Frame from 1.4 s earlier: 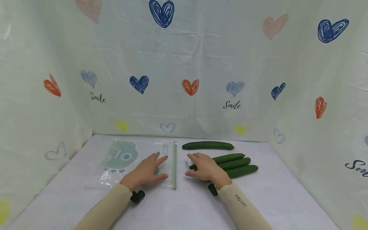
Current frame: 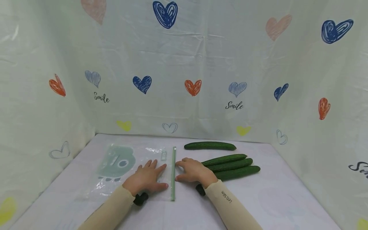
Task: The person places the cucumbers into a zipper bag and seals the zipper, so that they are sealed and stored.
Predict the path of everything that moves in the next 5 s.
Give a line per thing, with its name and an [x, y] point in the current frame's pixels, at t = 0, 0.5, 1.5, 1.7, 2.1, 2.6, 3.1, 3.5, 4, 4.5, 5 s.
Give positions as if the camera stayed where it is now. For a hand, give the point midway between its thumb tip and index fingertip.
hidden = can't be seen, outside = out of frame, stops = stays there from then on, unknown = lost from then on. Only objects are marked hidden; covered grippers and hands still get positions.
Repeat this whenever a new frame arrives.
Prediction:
left hand: [164, 178] [164, 177] [165, 175] [165, 176] [167, 172] [166, 174] [165, 169] [161, 159] [166, 164] stops
right hand: [173, 173] [173, 174] [171, 174] [171, 174] [171, 174] [171, 174] [171, 174] [171, 174] [170, 175] [183, 166] [208, 167]

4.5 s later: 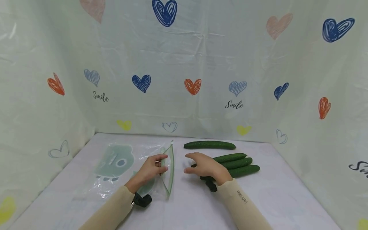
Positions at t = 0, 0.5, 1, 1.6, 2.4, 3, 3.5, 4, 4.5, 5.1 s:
green cucumber: [231, 174] [231, 174] [231, 174] [230, 174] [228, 176] [225, 178] [216, 172] [207, 173] [199, 180] [184, 183]
right hand: [183, 165] [208, 167] [223, 173] [226, 177] [223, 179] [226, 180] [215, 175] [206, 177] [195, 183] [179, 186]

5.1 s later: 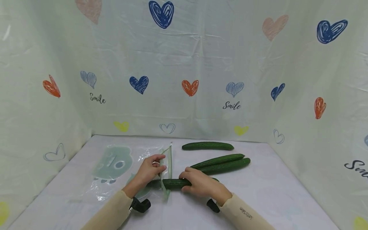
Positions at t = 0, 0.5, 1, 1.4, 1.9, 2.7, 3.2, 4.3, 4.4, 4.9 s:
green cucumber: [182, 184] [182, 187] [182, 187] [182, 187] [181, 186] [153, 183] [148, 185] [139, 184] [138, 184] [133, 184]
right hand: [178, 187] [177, 191] [197, 191] [198, 190] [198, 187] [173, 183] [169, 187] [166, 182] [165, 182] [162, 183]

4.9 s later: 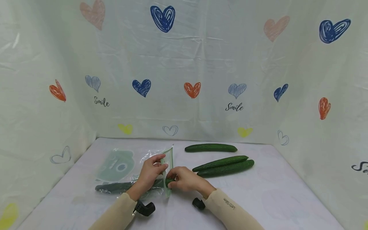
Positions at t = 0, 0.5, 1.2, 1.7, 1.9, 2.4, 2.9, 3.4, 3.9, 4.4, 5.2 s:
green cucumber: [136, 186] [133, 187] [127, 187] stops
green cucumber: [226, 170] [226, 170] [226, 170] [226, 170] [226, 170] [226, 170] [226, 170] [226, 170] [219, 171] [215, 173] [211, 174]
right hand: [165, 185] [167, 186] [165, 183] [164, 183] [163, 183] [186, 175] [214, 173] [223, 172] [215, 174] [211, 175] [218, 175]

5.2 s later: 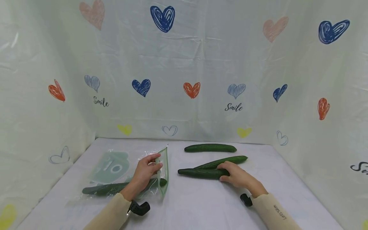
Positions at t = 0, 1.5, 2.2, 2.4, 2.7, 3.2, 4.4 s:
green cucumber: [210, 174] [162, 175] [162, 175] [162, 175] [159, 175] [143, 174] [135, 175]
right hand: [217, 175] [168, 178] [185, 178] [185, 178] [184, 177] [167, 174] [166, 174]

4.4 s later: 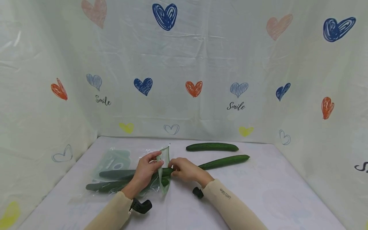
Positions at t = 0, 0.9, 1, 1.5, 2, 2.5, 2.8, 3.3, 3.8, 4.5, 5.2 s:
green cucumber: [137, 174] [126, 175] stops
green cucumber: [223, 162] [223, 162] [223, 162] [223, 162] [223, 162] [223, 162] [222, 163] [220, 163] [212, 165] [211, 166] [193, 161]
right hand: [168, 173] [160, 173] [160, 173] [164, 173] [189, 170] [215, 163] [222, 163] [220, 163] [211, 167] [219, 167] [199, 164]

